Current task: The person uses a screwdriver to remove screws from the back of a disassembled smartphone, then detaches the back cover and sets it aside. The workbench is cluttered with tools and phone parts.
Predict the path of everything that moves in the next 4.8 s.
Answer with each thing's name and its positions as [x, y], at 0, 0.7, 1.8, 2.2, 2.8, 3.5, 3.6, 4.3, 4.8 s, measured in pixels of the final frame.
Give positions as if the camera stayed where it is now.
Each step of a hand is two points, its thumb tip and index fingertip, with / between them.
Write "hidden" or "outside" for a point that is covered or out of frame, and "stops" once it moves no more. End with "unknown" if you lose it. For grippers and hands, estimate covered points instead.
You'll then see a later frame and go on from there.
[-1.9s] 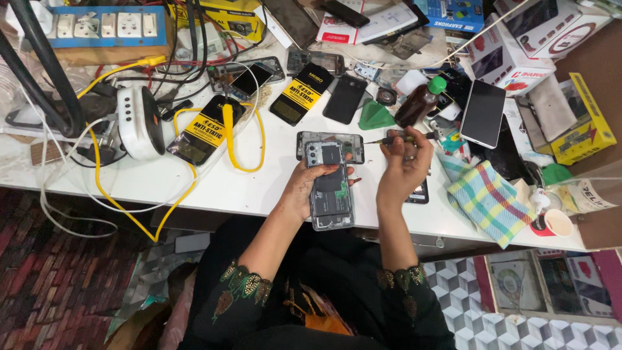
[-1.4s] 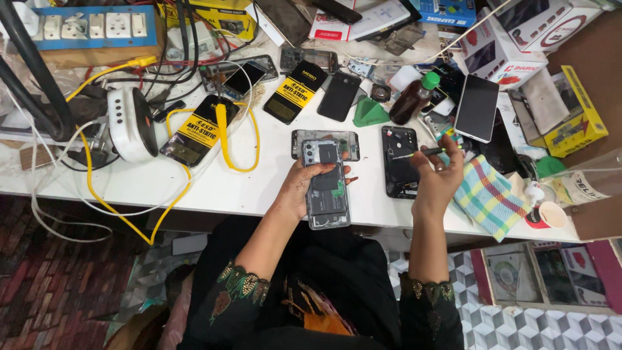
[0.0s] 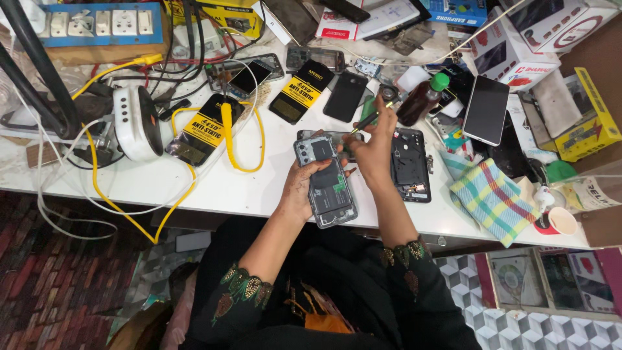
smartphone with exposed back: [327, 182] [326, 182] [310, 146] [310, 146] [317, 158] [321, 162] [321, 162] [316, 157] [314, 156]
green and black screwdriver: [370, 118] [371, 117] [388, 112] [344, 122] [354, 125] [371, 111] [372, 111] [384, 126] [370, 133]
left hand: [328, 161]/[323, 133] [328, 163]/[324, 133] [309, 128]/[316, 107] [303, 115]/[315, 108] [297, 121]/[316, 122] [328, 138]/[327, 125] [326, 137]/[327, 126] [310, 124]/[320, 123] [305, 123]/[313, 121]
right hand: [348, 138]/[377, 94] [346, 136]/[383, 91] [372, 130]/[365, 113] [326, 164]/[328, 133] [332, 139]/[334, 132] [334, 132]/[346, 124] [342, 134]/[351, 126] [365, 123]/[381, 115] [351, 134]/[363, 125]

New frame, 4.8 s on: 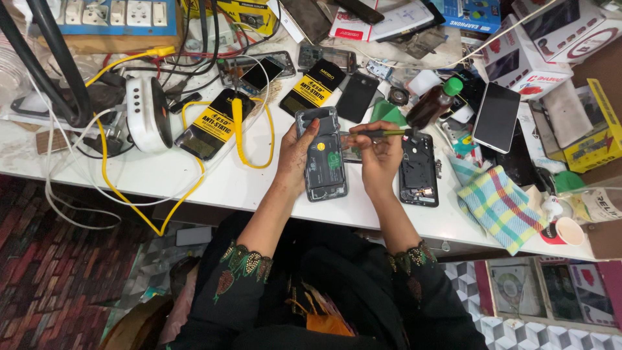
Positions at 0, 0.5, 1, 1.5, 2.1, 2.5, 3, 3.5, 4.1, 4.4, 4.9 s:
smartphone with exposed back: [322, 155] [322, 155] [319, 151] [319, 151] [319, 151] [321, 151] [321, 152] [321, 153] [321, 153] [321, 153] [308, 144]
green and black screwdriver: [379, 133] [370, 139] [367, 143] [365, 145] [360, 147] [369, 137] [375, 133] [376, 128] [377, 135] [375, 134] [358, 140]
left hand: [315, 121]/[323, 119] [316, 121]/[321, 119] [311, 117]/[317, 114] [312, 118]/[317, 115] [315, 119]/[318, 116] [317, 121]/[320, 116] [314, 119]/[322, 116] [314, 119]/[325, 117] [313, 120]/[324, 117] [306, 114]/[326, 117] [270, 113]/[303, 107]
right hand: [360, 134]/[373, 125] [351, 139]/[359, 132] [349, 140]/[360, 135] [344, 143]/[355, 137] [343, 142]/[348, 137] [348, 134]/[356, 129] [353, 132]/[361, 126] [363, 126]/[369, 123] [360, 133]/[370, 127] [358, 133]/[365, 126] [343, 135]/[345, 130]

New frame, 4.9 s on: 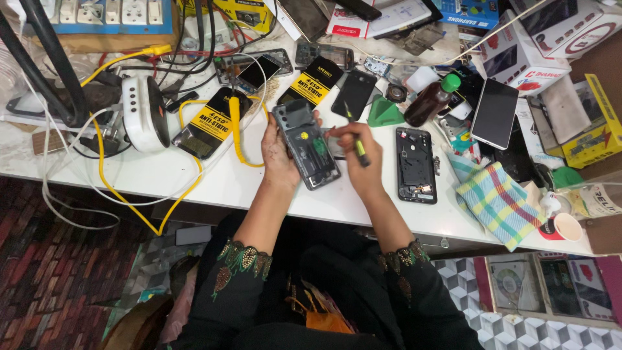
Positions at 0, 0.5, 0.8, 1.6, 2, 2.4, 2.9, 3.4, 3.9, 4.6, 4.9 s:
smartphone with exposed back: [306, 144] [292, 133] [314, 119] [309, 118] [297, 131] [293, 140] [294, 140] [294, 140] [295, 140] [292, 139] [310, 139]
green and black screwdriver: [357, 139] [328, 165] [344, 149] [342, 147] [366, 136] [377, 137] [336, 146] [329, 148] [337, 136] [316, 157] [318, 157]
grey phone frame panel: [338, 144] [338, 144] [338, 144] [338, 144] [338, 144] [338, 144] [339, 145] [343, 142] [349, 137] [354, 141] [354, 141]
left hand: [268, 113]/[301, 107] [252, 113]/[280, 102] [305, 118]/[282, 91] [303, 122]/[283, 95] [287, 129]/[289, 103] [284, 137]/[292, 115] [284, 138]/[291, 116] [285, 137]/[293, 116] [286, 134]/[293, 116] [282, 135]/[289, 112] [307, 136]/[291, 102]
right hand: [341, 134]/[343, 129] [318, 170]/[321, 155] [328, 156]/[337, 143] [316, 165]/[335, 141] [353, 129]/[354, 125] [373, 144]/[372, 124] [327, 162]/[328, 139] [321, 153]/[324, 135] [331, 139]/[331, 127] [322, 160]/[309, 151] [334, 153]/[327, 139]

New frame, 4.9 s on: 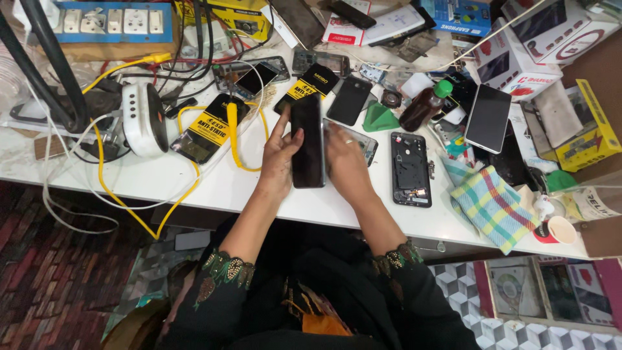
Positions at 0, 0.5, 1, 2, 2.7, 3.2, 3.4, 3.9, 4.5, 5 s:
smartphone with exposed back: [307, 141] [324, 127] [323, 132] [297, 123] [293, 121] [307, 130] [312, 130] [322, 145] stops
green and black screwdriver: [315, 159] [318, 159] [318, 159] [316, 163] [350, 129] [381, 123] [386, 115] [378, 136] [375, 145] [381, 141]
left hand: [304, 139]/[289, 105] [318, 121]/[303, 86] [318, 127]/[294, 97] [286, 117]/[292, 109] [282, 118]/[287, 107] [301, 121]/[307, 110] [303, 123]/[309, 112] [317, 122]/[330, 134] stops
right hand: [331, 155]/[324, 142] [333, 146]/[333, 123] [334, 150]/[334, 127] [308, 181]/[315, 168] [352, 139]/[344, 128] [385, 122]/[381, 115] [415, 128]/[398, 113] [382, 132]/[366, 128] [359, 143]/[354, 140] [368, 133]/[360, 129]

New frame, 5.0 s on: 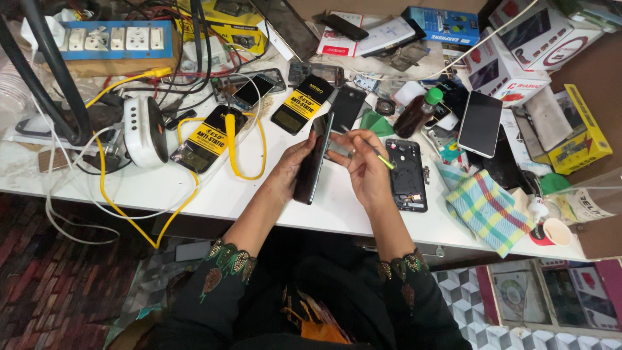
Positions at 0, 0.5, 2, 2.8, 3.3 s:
left hand: [312, 133]/[323, 146] [322, 140]/[332, 146] stops
right hand: [358, 141]/[350, 138] [349, 153]/[345, 136] [342, 154]/[343, 118] stops

